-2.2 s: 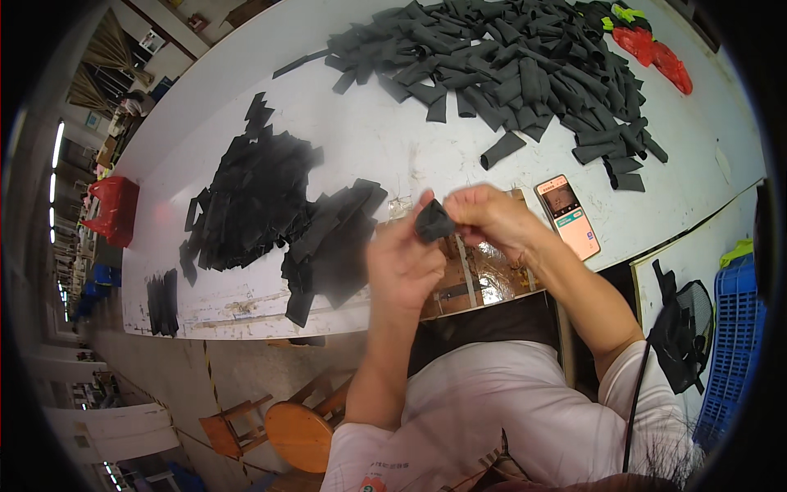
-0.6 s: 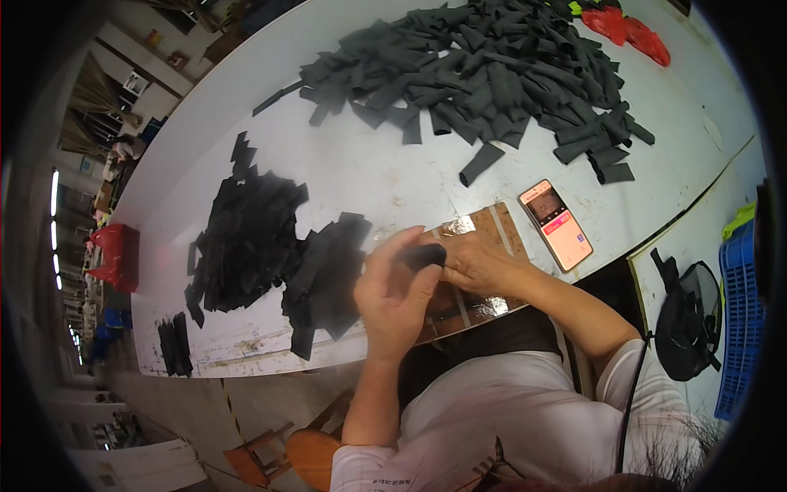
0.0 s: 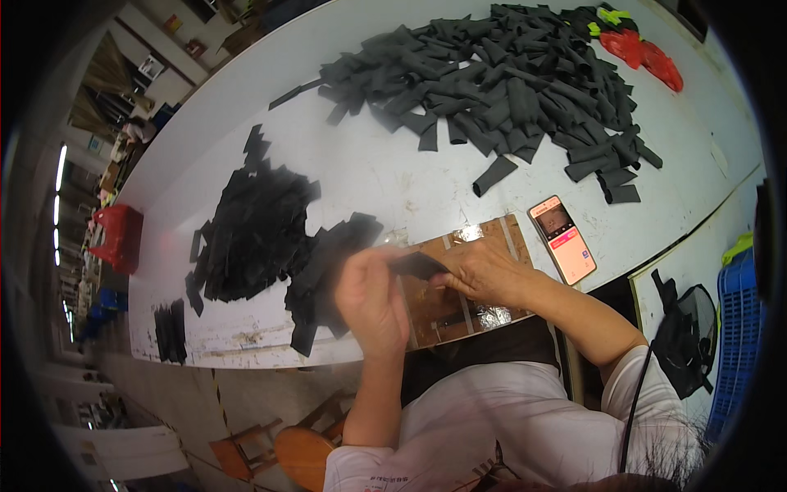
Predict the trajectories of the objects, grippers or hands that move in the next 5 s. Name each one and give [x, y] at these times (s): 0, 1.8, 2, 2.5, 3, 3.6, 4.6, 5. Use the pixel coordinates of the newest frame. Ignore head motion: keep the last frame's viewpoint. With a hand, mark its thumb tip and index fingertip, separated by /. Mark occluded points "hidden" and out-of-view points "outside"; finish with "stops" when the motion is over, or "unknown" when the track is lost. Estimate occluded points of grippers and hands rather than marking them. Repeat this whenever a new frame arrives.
dark gray fabric sleeve: hidden [432, 316] [430, 316] [435, 312] [438, 316] [400, 303] [435, 315] [421, 259]
left hand: [369, 262]/[383, 256] [415, 334]/[419, 329] [419, 336]/[420, 329] [416, 336]/[419, 337] [414, 336]/[417, 330] [410, 326]/[404, 319] [419, 308]/[411, 296] [393, 258]/[412, 237]
right hand: [436, 285]/[444, 274] [451, 324]/[444, 316] [451, 322]/[444, 313] [451, 324]/[443, 315] [446, 339]/[441, 332] [431, 326]/[428, 317] [438, 302]/[444, 303] [429, 245]/[438, 261]

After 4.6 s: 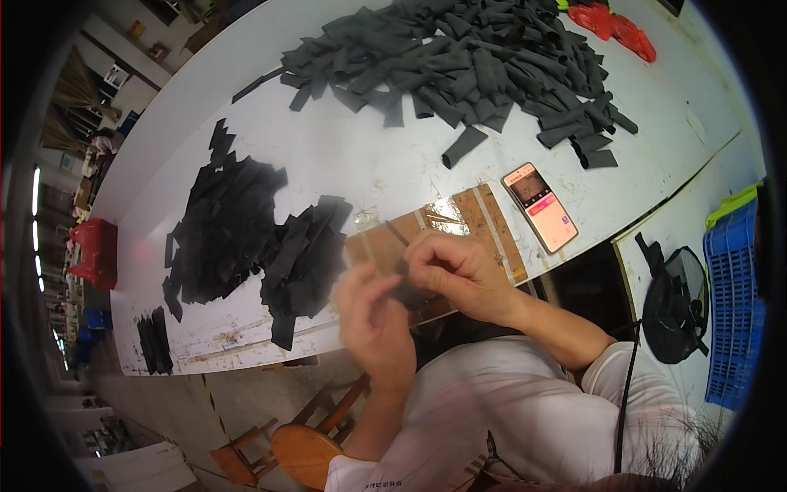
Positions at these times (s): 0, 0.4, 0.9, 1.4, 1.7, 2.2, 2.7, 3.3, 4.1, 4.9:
dark gray fabric sleeve: [411, 293] [391, 236] [391, 244] [350, 244] [375, 235] [403, 232] [396, 245] hidden hidden hidden
left hand: [393, 287]/[384, 276] [361, 237]/[379, 213] [372, 255]/[381, 230] [355, 254]/[353, 243] [396, 230]/[395, 221] [390, 227]/[384, 204] [360, 245]/[370, 234] [317, 306]/[306, 298] [381, 311]/[376, 305] [397, 319]/[392, 311]
right hand: [411, 279]/[418, 279] [397, 221]/[409, 236] [395, 231]/[410, 244] [394, 251]/[403, 229] [413, 250]/[418, 238] [410, 249]/[418, 243] [417, 251]/[419, 245] [433, 257]/[436, 262] [395, 304]/[398, 300] [410, 337]/[407, 304]

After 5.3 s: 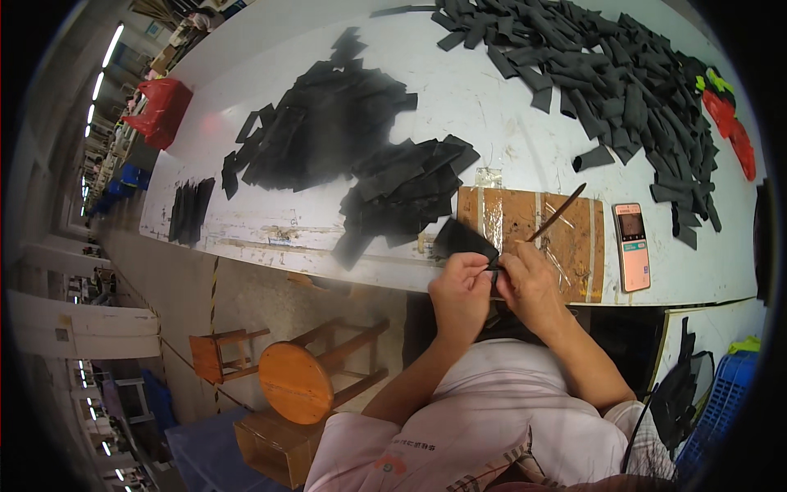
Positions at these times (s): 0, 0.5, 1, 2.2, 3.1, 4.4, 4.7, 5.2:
dark gray fabric sleeve: [465, 244] [504, 250] [537, 276] [513, 211] [512, 214] [533, 222] [532, 218] [535, 202]
left hand: [483, 269]/[480, 259] [484, 260]/[480, 239] [529, 266]/[532, 244] [535, 205]/[540, 171] [540, 210]/[540, 184] [562, 207]/[565, 194] [556, 194]/[564, 186] [508, 192]/[512, 187]
right hand: [506, 274]/[504, 262] [510, 260]/[511, 270] [553, 258]/[550, 263] [547, 179]/[547, 204] [548, 201]/[544, 212] [546, 229]/[548, 217] [541, 229]/[543, 219] [554, 218]/[564, 225]

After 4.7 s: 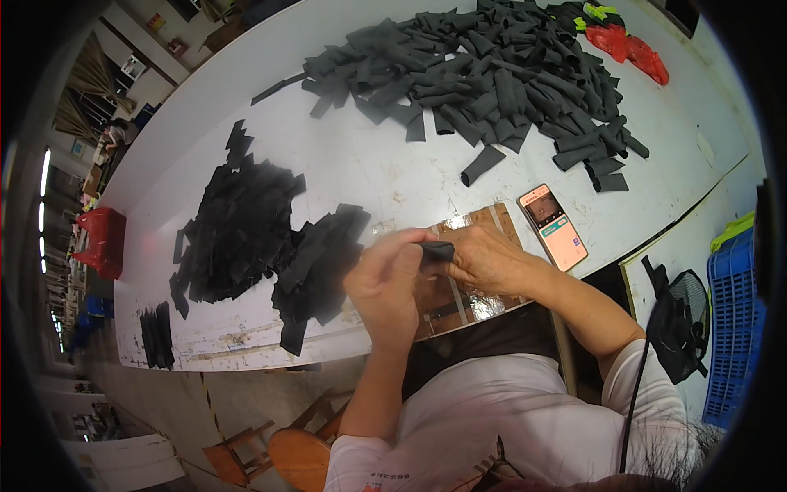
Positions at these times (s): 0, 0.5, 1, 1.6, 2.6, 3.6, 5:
dark gray fabric sleeve: [435, 252] [437, 235] [429, 196] [418, 150] stops
dark gray fabric sleeve: hidden hidden hidden [401, 276] [402, 285] [392, 290] [435, 318]
left hand: [415, 246]/[422, 234] [384, 253]/[389, 245] [335, 263]/[333, 260] [382, 327]/[372, 306] [383, 324]/[383, 313] [398, 313]/[389, 299] [413, 313]/[410, 265]
right hand: [435, 268]/[436, 256] [435, 259]/[455, 256] [457, 269]/[460, 279] [404, 290]/[404, 302] [406, 293]/[404, 308] [422, 305]/[420, 301] [446, 300]/[454, 296]

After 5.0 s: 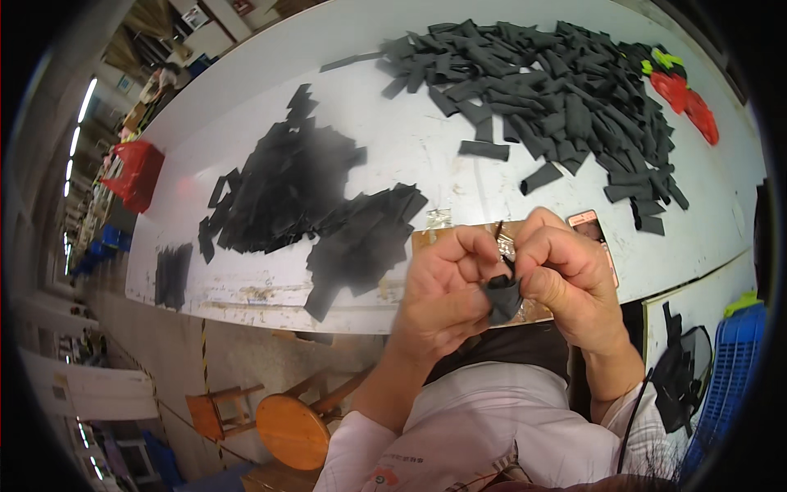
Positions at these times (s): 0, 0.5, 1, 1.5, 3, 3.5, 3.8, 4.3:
dark gray fabric sleeve: [502, 299] [484, 235] [476, 228] [494, 252] [493, 240] [474, 244] [485, 236] hidden
left hand: [485, 289]/[486, 245] [455, 231]/[476, 203] [449, 227]/[458, 207] [472, 250]/[473, 233] [502, 242]/[501, 227] [441, 233]/[452, 226] [449, 241]/[456, 235] [358, 241]/[356, 235]
right hand: [516, 282]/[521, 282] [500, 214]/[501, 236] [488, 220]/[489, 238] [490, 237]/[493, 252] [495, 262]/[495, 259] [483, 268]/[483, 257] [499, 235]/[511, 241] [509, 278]/[507, 284]

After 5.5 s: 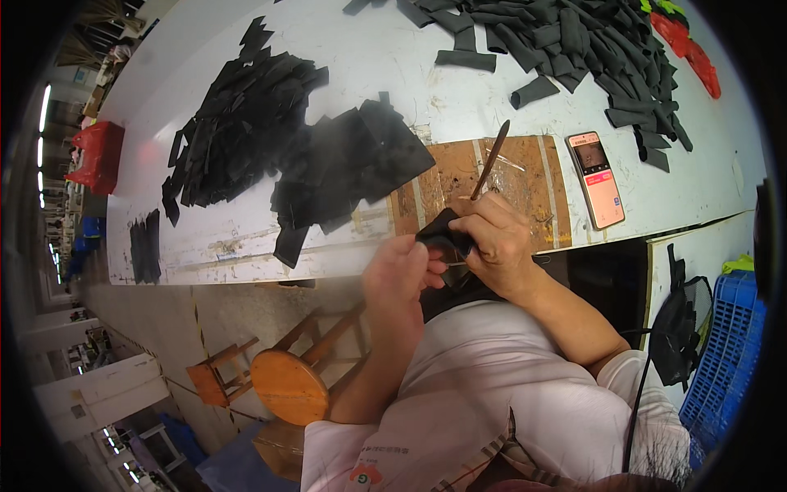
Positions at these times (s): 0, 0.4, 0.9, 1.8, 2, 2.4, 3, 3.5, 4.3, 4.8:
dark gray fabric sleeve: [444, 236] [455, 234] [445, 234] [460, 234] [462, 281] [461, 246] [508, 206] [469, 164] [467, 159] [445, 152]
left hand: [417, 247]/[420, 238] [426, 244]/[430, 242] [449, 249]/[445, 243] [448, 239]/[439, 206] [450, 288]/[461, 228] [437, 279]/[439, 202] [488, 189]/[480, 160] [441, 156]/[461, 133] [470, 163]/[468, 128] [456, 166]/[449, 156]
right hand: [467, 236]/[461, 225] [469, 248]/[466, 237] [465, 254]/[465, 240] [472, 221]/[475, 229] [472, 264]/[478, 269] [470, 246]/[476, 250] [514, 178]/[521, 173] [479, 148]/[491, 168] [474, 157]/[478, 170] [478, 178]/[489, 157]

